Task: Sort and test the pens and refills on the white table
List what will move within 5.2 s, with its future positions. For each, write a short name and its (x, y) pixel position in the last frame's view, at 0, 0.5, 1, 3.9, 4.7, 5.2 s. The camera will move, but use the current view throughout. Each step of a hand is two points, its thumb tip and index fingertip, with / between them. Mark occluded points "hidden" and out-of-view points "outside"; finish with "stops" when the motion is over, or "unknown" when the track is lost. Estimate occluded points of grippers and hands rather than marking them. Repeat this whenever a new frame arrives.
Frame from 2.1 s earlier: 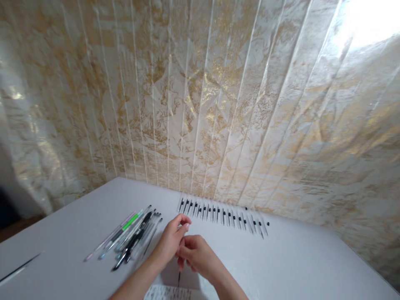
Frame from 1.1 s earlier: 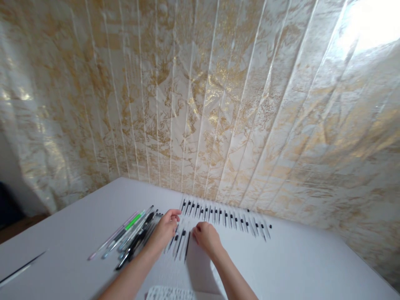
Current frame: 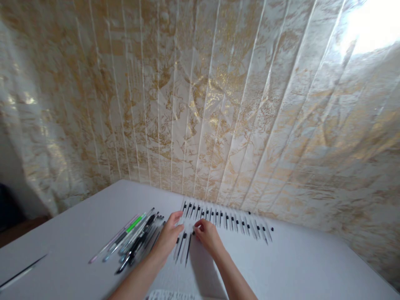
left hand: (181, 227)/(184, 214) (178, 226)/(181, 215) (179, 227)/(181, 216) (214, 263)/(218, 269) (212, 260)/(215, 262) (207, 258)/(213, 259)
right hand: (200, 230)/(195, 229) (202, 252)/(194, 236) (199, 249)/(191, 231) (235, 289)/outside (236, 293)/outside (237, 282)/outside

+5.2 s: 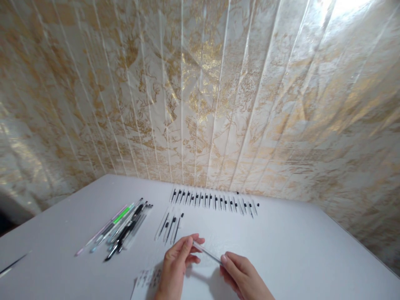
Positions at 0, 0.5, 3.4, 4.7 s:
clear pen barrel: (209, 254) (216, 252) (180, 229) (179, 227)
black pen refill: hidden hidden (171, 256) (180, 223)
left hand: (191, 236)/(199, 236) (193, 237)/(200, 243) (181, 234)/(185, 243) (173, 248)/(181, 225)
right hand: (219, 253)/(225, 273) (225, 255)/(226, 263) (188, 230)/(183, 230) (188, 225)/(188, 224)

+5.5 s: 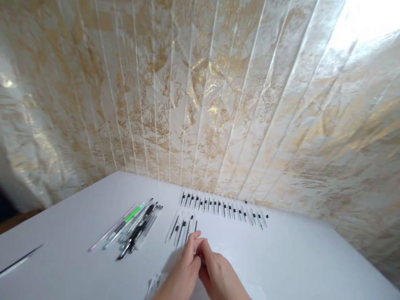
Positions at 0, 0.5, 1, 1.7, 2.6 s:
right hand: (201, 268)/(193, 254) (200, 223)/(199, 220) (207, 237)/(202, 229) (207, 229)/(198, 220) (207, 234)/(199, 223)

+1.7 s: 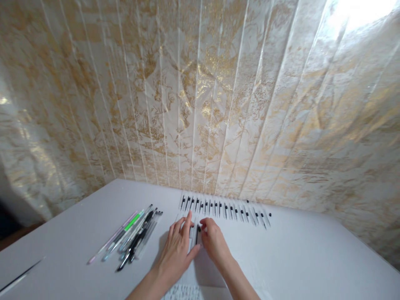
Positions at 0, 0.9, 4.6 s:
left hand: (193, 242)/(191, 212) (181, 232)/(183, 209) unknown

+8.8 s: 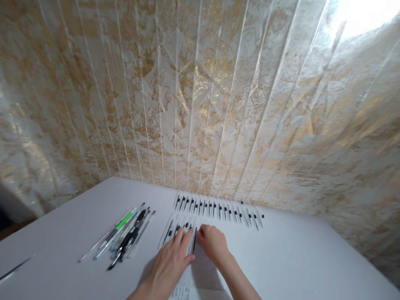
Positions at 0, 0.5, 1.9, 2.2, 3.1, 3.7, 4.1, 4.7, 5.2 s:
clear pen barrel: hidden hidden hidden hidden hidden hidden hidden (219, 247) (208, 258)
black pen refill: hidden hidden hidden hidden hidden hidden hidden (220, 250) (209, 260)
right hand: (202, 231)/(200, 237) (209, 276)/(198, 264) (208, 234)/(200, 222) (207, 236)/(199, 223) (202, 226)/(199, 228) (224, 274)/(220, 281) (224, 295)/outside (221, 260)/(212, 275) (215, 263)/(210, 288)

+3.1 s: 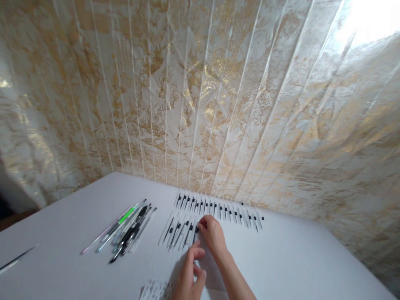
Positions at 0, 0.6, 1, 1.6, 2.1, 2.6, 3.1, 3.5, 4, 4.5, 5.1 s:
clear pen barrel: hidden hidden hidden (221, 246) (209, 256) (214, 256) (214, 255) (213, 254) (218, 256) (231, 260) (265, 255)
black pen refill: hidden hidden hidden (222, 249) (210, 258) (215, 258) (215, 256) (214, 256) (218, 256) (226, 260) (212, 251)
left hand: (203, 269)/(201, 249) (197, 265)/(206, 253) (149, 221)/(155, 217) (218, 239)/(224, 242) (202, 233)/(208, 239) (202, 237)/(208, 238) (201, 236)/(208, 237) (201, 235)/(208, 237) (202, 236)/(207, 237) (209, 241)/(212, 245) (207, 231)/(202, 235)
right hand: (203, 225)/(199, 226) (224, 273)/(219, 279) (223, 293)/(215, 299) (223, 258)/(213, 273) (216, 260)/(210, 285) (223, 262)/(225, 278) (221, 262)/(223, 278) (220, 263)/(220, 276) (223, 262)/(229, 275) (249, 259)/(245, 268) (266, 261)/(260, 263)

